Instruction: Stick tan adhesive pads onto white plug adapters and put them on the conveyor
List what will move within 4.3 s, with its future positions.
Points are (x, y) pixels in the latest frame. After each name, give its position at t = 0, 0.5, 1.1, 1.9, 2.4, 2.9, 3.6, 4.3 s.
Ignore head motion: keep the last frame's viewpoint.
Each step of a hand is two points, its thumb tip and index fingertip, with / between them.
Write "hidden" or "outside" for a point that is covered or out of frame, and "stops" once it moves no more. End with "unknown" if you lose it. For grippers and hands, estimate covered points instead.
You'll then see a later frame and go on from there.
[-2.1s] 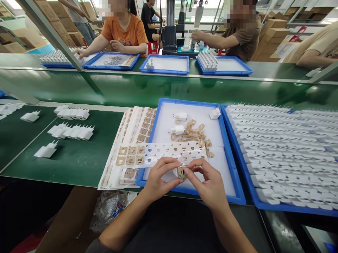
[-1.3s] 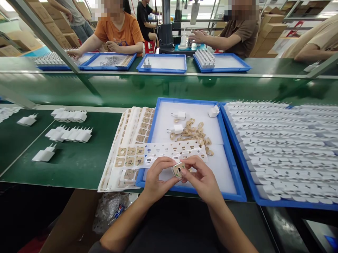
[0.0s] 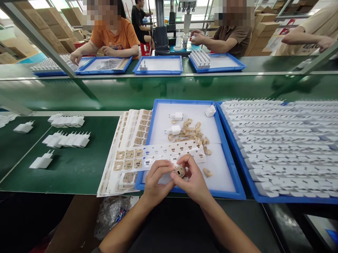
white plug adapter: (178, 171) (176, 173) (175, 172) (175, 169) (103, 149) (54, 161) stops
tan adhesive pad: (180, 171) (176, 175) (176, 176) (181, 182) (180, 179) stops
white backing sheet with tan pads: (158, 156) (158, 156) (158, 156) (158, 156) (158, 156) (158, 156) (164, 159) (174, 157)
left hand: (175, 174)/(175, 169) (176, 177)/(173, 171) (176, 176)/(174, 173) (175, 175)/(171, 165) (108, 154)/(100, 147) (60, 163)/(46, 165) (139, 161)/(138, 150) (145, 163)/(144, 151)
right hand: (173, 174)/(178, 166) (180, 169)/(178, 166) (179, 169)/(178, 169) (189, 186)/(186, 189) unknown

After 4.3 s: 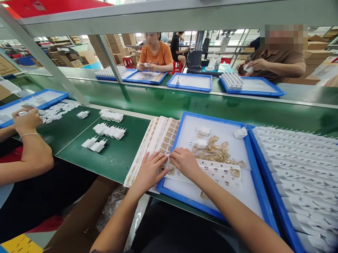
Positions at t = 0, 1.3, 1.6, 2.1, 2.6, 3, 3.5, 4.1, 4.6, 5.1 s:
white plug adapter: (201, 144) (202, 158) (207, 178) (207, 186) (206, 185) (205, 185) (204, 185) (201, 183) stops
tan adhesive pad: hidden (210, 191) (219, 194) (215, 190) (211, 187) (209, 186) (208, 186) (204, 184) (207, 187) (205, 189)
left hand: (168, 169)/(168, 157) (198, 163)/(199, 151) (206, 187)/(208, 172) (207, 192)/(208, 178) (208, 192)/(207, 178) (207, 191)/(207, 179) (206, 189)/(207, 178) (203, 187)/(199, 179) (201, 187)/(201, 185) (201, 187)/(202, 186)
right hand: (171, 158)/(170, 159) (214, 188)/(212, 190) (217, 194)/(216, 196) (220, 188)/(219, 188) (217, 184)/(216, 185) (215, 185)/(214, 186) (213, 181)/(212, 183) (208, 183)/(205, 175) (207, 184)/(207, 182) (207, 184)/(208, 183)

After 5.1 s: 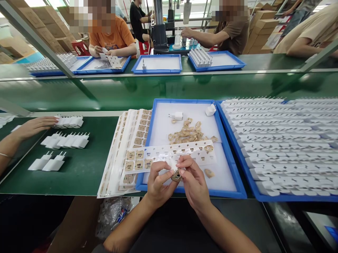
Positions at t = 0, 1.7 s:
white plug adapter: (175, 170) (66, 161)
left hand: (176, 174)/(174, 174) (69, 165)/(58, 167)
right hand: (179, 170)/(179, 169) (212, 146)/(212, 142)

